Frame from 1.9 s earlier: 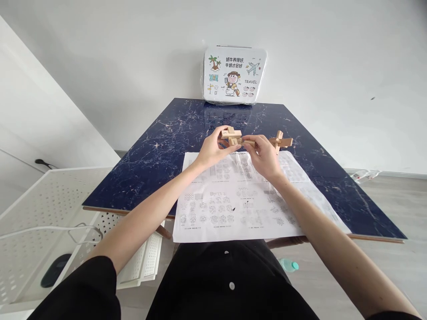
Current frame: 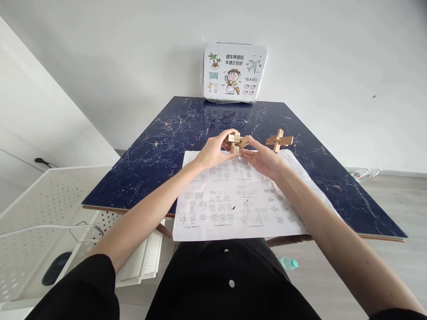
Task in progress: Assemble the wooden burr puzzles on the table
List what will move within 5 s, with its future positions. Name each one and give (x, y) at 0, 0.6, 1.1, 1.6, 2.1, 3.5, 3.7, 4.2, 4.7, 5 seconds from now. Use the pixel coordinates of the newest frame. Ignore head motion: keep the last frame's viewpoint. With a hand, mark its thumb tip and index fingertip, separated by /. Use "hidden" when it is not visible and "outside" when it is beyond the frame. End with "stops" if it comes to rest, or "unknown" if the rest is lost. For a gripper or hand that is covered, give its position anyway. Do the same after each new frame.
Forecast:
pale wooden burr puzzle: (236, 142) (236, 143) (237, 145) (237, 143) (249, 136) (254, 142) stops
left hand: (242, 157)/(240, 133) (240, 156)/(240, 135) (244, 158)/(243, 138) (246, 157)/(244, 134) (242, 149)/(239, 128) (235, 161)/(234, 163) stops
right hand: (246, 137)/(238, 142) (244, 140)/(234, 143) (239, 143)/(233, 145) (246, 138)/(244, 150) (254, 131)/(248, 144) (236, 149)/(243, 156) stops

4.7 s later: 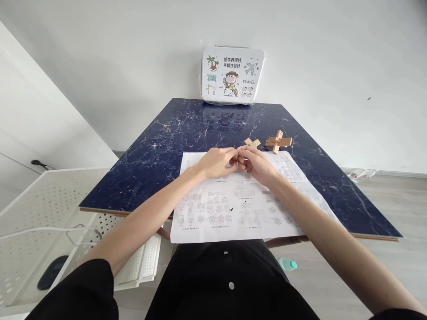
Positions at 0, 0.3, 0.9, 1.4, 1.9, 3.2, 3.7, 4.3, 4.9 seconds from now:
brown slotted wooden puzzle piece: (280, 142) (280, 142) (280, 142) (280, 142) (280, 142) (279, 140) (278, 137) (242, 144) (237, 146)
brown notched wooden puzzle piece: (279, 136) (279, 136) (279, 136) (279, 136) hidden hidden (279, 130) (244, 136) (238, 140)
brown notched wooden puzzle piece: (278, 142) (278, 142) (278, 142) (278, 142) hidden hidden (277, 139) (242, 149) (239, 149)
left hand: (233, 163)/(233, 164) (234, 163)/(233, 164) (234, 163)/(233, 164) (234, 166)/(235, 167) (234, 166)/(237, 168) (236, 168)/(237, 169) (235, 166)/(237, 167) (237, 142)/(230, 135) (236, 142)/(235, 145)
right hand: (234, 149)/(241, 157) (234, 150)/(241, 157) (234, 149)/(243, 158) (237, 148)/(241, 154) (258, 142)/(260, 136) (274, 141)/(274, 139) (283, 132)/(276, 135) (255, 141)/(248, 146) (245, 142)/(245, 140)

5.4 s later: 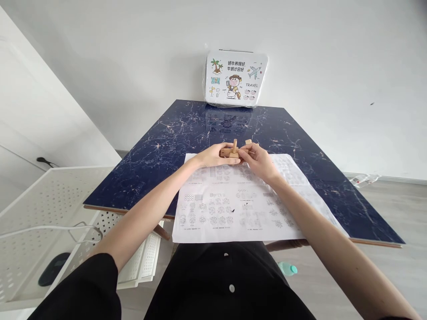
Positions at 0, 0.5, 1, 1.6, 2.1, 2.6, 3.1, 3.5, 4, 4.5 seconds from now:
left hand: (239, 163)/(238, 148) (238, 167)/(235, 150) (238, 165)/(236, 149) (238, 150)/(239, 151) (239, 152)/(237, 152) (238, 153)/(239, 150) (237, 154)/(239, 151) (237, 152)/(239, 151) (235, 149)/(239, 149) (235, 148)/(229, 150)

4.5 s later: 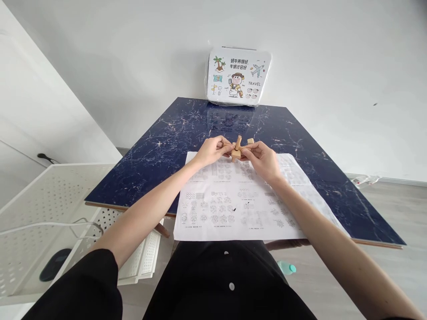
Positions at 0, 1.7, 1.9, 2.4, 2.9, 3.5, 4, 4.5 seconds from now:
brown slotted wooden puzzle piece: (236, 151) (230, 155) stops
brown notched wooden puzzle piece: (238, 143) (232, 147) stops
left hand: (236, 147)/(231, 149) (236, 168)/(236, 155) (235, 168)/(236, 155) (234, 166)/(233, 157) stops
right hand: (242, 150)/(245, 151) (237, 156)/(238, 158) stops

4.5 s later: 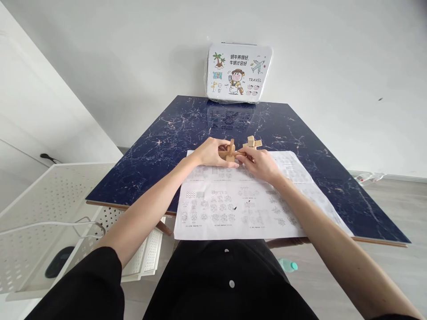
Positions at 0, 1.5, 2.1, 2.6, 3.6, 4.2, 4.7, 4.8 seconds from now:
brown slotted wooden puzzle piece: (230, 154) (228, 154) (234, 154) (228, 167) stops
brown notched wooden puzzle piece: (232, 147) (230, 140) (225, 143) (237, 142) (248, 147) (254, 143) (249, 140) (249, 141)
brown notched wooden puzzle piece: (230, 158) (222, 147) (218, 150) (231, 149) (234, 149) (234, 144) (229, 136) (229, 136)
left hand: (234, 164)/(233, 156) (229, 139)/(229, 146) (218, 139)/(220, 144) (229, 134)/(231, 136) (236, 144)/(238, 146) (248, 142)/(241, 150) (241, 131)/(235, 146) (240, 130)/(233, 145)
right hand: (238, 156)/(237, 159) (238, 156)/(233, 158) (240, 149)/(244, 158) (235, 153)/(237, 149) (243, 148)/(242, 150) (248, 142)/(246, 146) (249, 137)/(248, 145) (250, 137)/(248, 146)

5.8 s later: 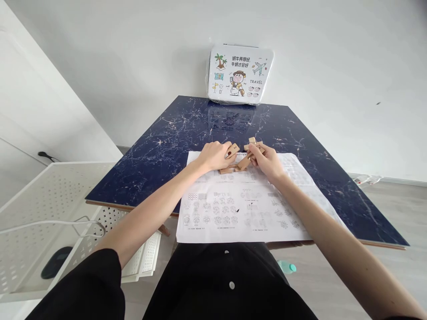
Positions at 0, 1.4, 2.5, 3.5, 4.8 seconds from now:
pale wooden burr puzzle: (253, 144) (253, 144) (251, 146) (248, 149) (238, 149)
brown slotted wooden puzzle piece: (228, 170) (226, 153) (198, 152) stops
brown notched wooden puzzle piece: (246, 161) hidden (201, 148) stops
brown notched wooden puzzle piece: (232, 151) hidden (202, 144) stops
left hand: (236, 156)/(228, 156) (228, 158)/(236, 152) (238, 157)/(240, 155) (237, 157)/(238, 158) (248, 155)/(238, 150)
right hand: (247, 144)/(249, 155) (247, 152)/(245, 154) (249, 155)/(250, 140) (245, 153)/(251, 148) (239, 155)/(241, 150)

